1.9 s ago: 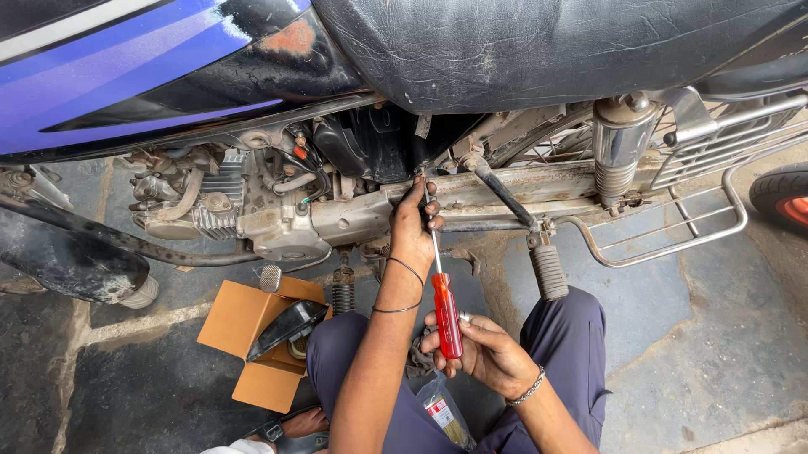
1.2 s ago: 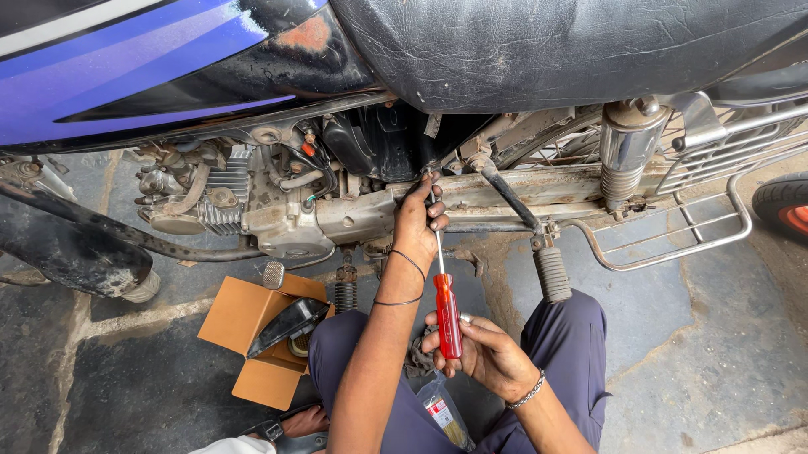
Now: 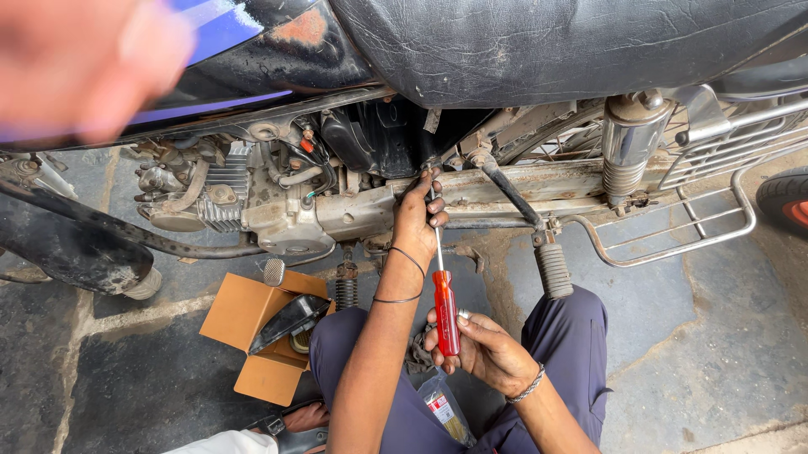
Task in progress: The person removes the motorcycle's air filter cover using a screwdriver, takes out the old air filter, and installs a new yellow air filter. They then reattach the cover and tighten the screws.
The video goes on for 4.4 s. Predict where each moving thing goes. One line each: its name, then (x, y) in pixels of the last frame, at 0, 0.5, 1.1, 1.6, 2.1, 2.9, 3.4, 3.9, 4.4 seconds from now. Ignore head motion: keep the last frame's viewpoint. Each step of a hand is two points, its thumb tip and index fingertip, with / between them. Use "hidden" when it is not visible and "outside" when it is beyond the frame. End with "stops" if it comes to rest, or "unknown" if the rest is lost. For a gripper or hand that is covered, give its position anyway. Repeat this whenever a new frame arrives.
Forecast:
red-handled screwdriver: (442, 274) (456, 271) (447, 271) (443, 269) (447, 274) (452, 275) (450, 273) (449, 272) (457, 284)
small metal screw: (428, 166) (431, 168) (431, 167) (430, 168) (430, 169) (430, 169) (431, 169) (426, 169) (424, 212)
left hand: (425, 174)/(436, 170) (436, 177)/(439, 174) (430, 175)/(437, 175) (438, 236)/(450, 235) (445, 243)/(459, 241) (447, 255)/(458, 261) (443, 240)/(447, 243) (430, 192)/(437, 194) (429, 173)/(438, 176)
right hand: (461, 314)/(430, 319) (454, 318)/(457, 312) (461, 312)/(441, 328) (443, 311)/(458, 333) (443, 347)/(455, 357) (448, 355)/(472, 320) (459, 333)/(464, 333) (464, 310)/(449, 313) (443, 330)/(447, 329)

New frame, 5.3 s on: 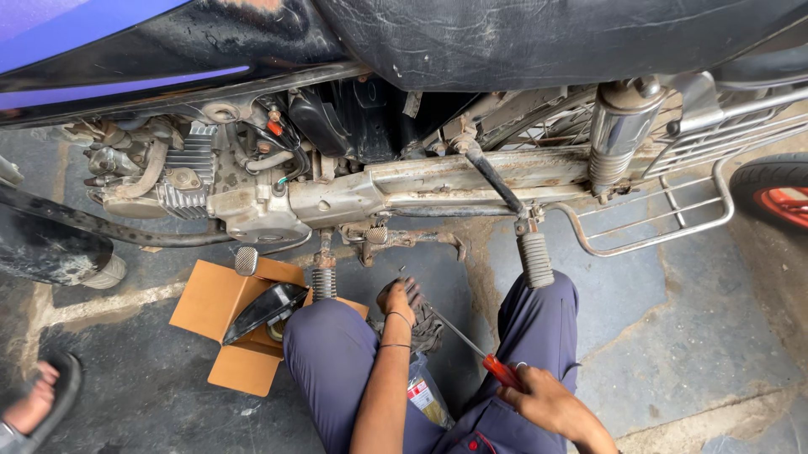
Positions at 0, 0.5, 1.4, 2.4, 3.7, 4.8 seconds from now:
red-handled screwdriver: (487, 359) (493, 353) (528, 251) (534, 241) (524, 227) (504, 228)
left hand: (401, 269)/(404, 269) (387, 270)/(389, 282) (475, 125)/(478, 116) (504, 118)/(504, 96) (502, 126)/(510, 131) (496, 133)/(508, 142)
right hand: (501, 389)/(516, 391) (506, 387)/(517, 389) (537, 295)/(517, 272) (539, 281)/(521, 258) (576, 272)/(508, 264) (544, 275)/(481, 269)

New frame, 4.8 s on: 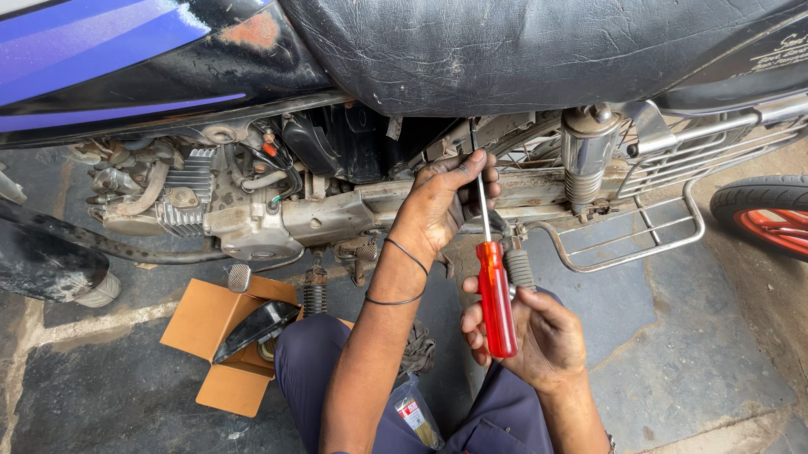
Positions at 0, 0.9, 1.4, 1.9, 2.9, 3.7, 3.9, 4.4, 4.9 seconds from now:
red-handled screwdriver: (489, 245) (494, 242) (490, 242) (492, 243) (495, 244) (490, 252) (491, 286) (492, 377) (494, 385)
small metal screw: (472, 122) (472, 121) (471, 122) (470, 121) (470, 122) (469, 122) (436, 183) (378, 292) (378, 292)
left hand: (479, 156)/(491, 164) (479, 154)/(489, 160) (474, 152)/(493, 156) (484, 158)/(488, 170) (478, 152)/(493, 157) (468, 115)/(471, 123) (454, 153)/(460, 166) (403, 298)/(406, 303) (378, 319)/(381, 327)
right hand: (527, 290)/(468, 285) (535, 297)/(491, 281) (530, 280)/(467, 281) (536, 280)/(482, 283) (544, 273)/(473, 275) (480, 286)/(477, 282) (475, 326)/(479, 328) (504, 410)/(529, 412) (502, 416)/(521, 414)

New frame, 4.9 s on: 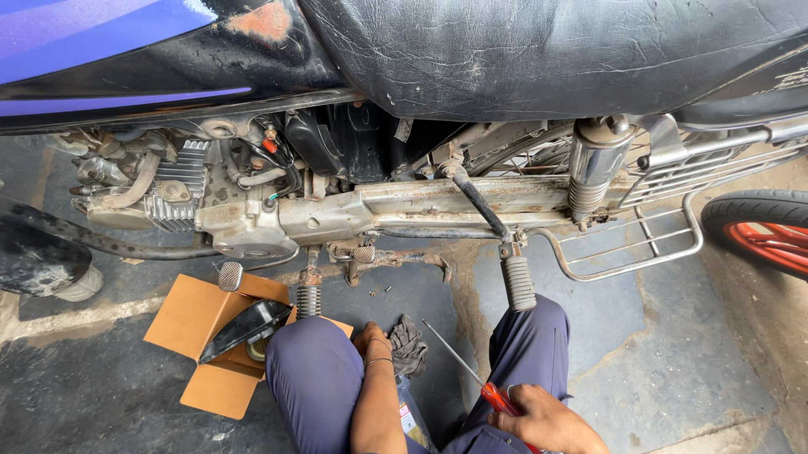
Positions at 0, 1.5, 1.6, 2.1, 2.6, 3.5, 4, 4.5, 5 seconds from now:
red-handled screwdriver: (486, 390) (419, 246) (415, 246) (392, 251) (364, 240) (359, 246) (382, 242) stops
left hand: (370, 320)/(373, 328) (366, 122)/(372, 105) (366, 121)/(373, 106) (371, 147)/(369, 154) (352, 141)/(358, 147) (352, 147)/(365, 158) (363, 145)/(383, 151) (369, 140)/(391, 143) (373, 131)/(389, 144)
right hand: (493, 421)/(512, 420) (421, 263)/(407, 277) (419, 262)/(405, 277) (394, 268)/(376, 284) (402, 244)/(330, 257) (398, 262)/(330, 280) (414, 283)/(367, 281) (420, 282)/(351, 277) (405, 270)/(340, 285)

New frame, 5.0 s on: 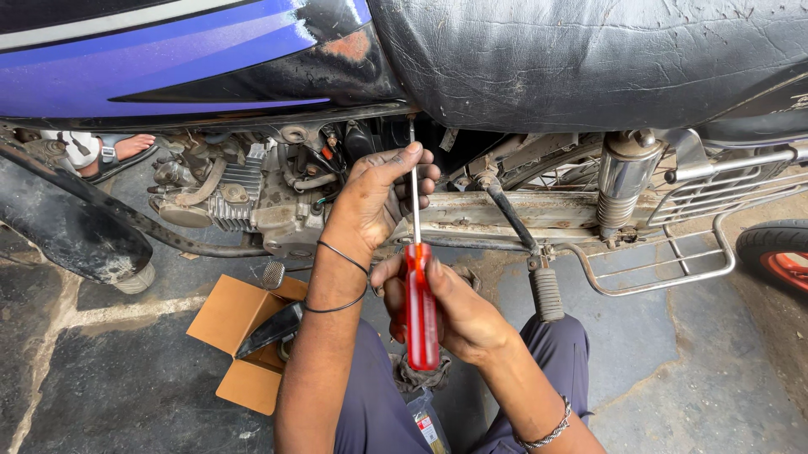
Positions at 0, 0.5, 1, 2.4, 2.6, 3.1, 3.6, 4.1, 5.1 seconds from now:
red-handled screwdriver: (418, 246) (421, 239) (421, 240) (434, 249) (450, 278) (496, 388) (499, 409) (479, 374) (479, 395)
small metal screw: (412, 122) (412, 122) (411, 122) (413, 118) (408, 136) hidden hidden hidden (391, 336)
left hand: (414, 145)/(427, 157) (413, 146)/(429, 154) (407, 145)/(429, 146) (404, 114)/(417, 117) (405, 140)/(416, 145) (421, 307)/(424, 307) (402, 310)/(407, 314) (412, 269)/(423, 271) (333, 135)/(337, 149)
right hand: (442, 266)/(378, 282) (449, 287)/(406, 284) (448, 286)/(389, 274) (441, 259)/(434, 303) (451, 301)/(457, 332) (499, 403)/(503, 410) (490, 424)/(488, 430) (475, 396)/(494, 408) (477, 411)/(495, 414)

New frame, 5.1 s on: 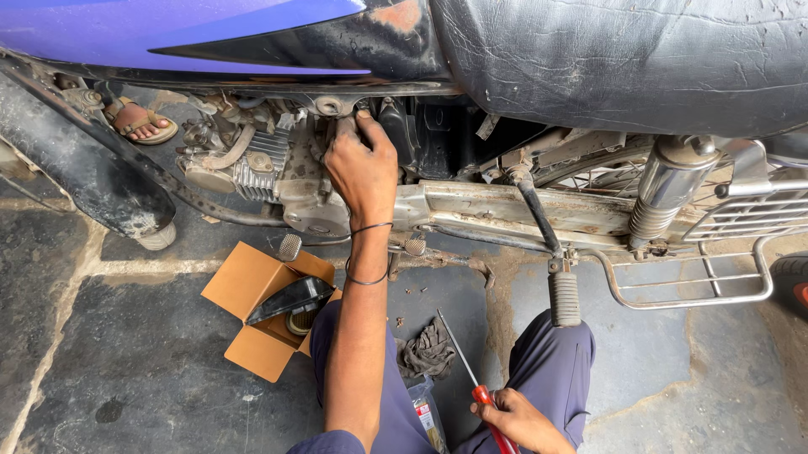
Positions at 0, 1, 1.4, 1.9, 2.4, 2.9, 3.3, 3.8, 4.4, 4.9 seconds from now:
red-handled screwdriver: (478, 390) (469, 390) (469, 389) (472, 387) (470, 387) (469, 384) (469, 385) (468, 384) (466, 384) (461, 384)
left hand: (364, 112)/(366, 127) (345, 114)/(356, 139) (340, 115)/(358, 146) (344, 111)/(364, 143) (345, 114)/(361, 139) (349, 113)/(358, 139) (345, 109)/(352, 135) (351, 111)/(352, 129) (346, 112)/(354, 127) (347, 110)/(348, 132)
right hand: (475, 405)/(492, 409) (465, 405)/(483, 414) (464, 404)/(481, 410) (466, 402)/(485, 410) (464, 402)/(483, 411) (464, 398)/(481, 407) (464, 396)/(481, 410) (462, 396)/(478, 408) stops

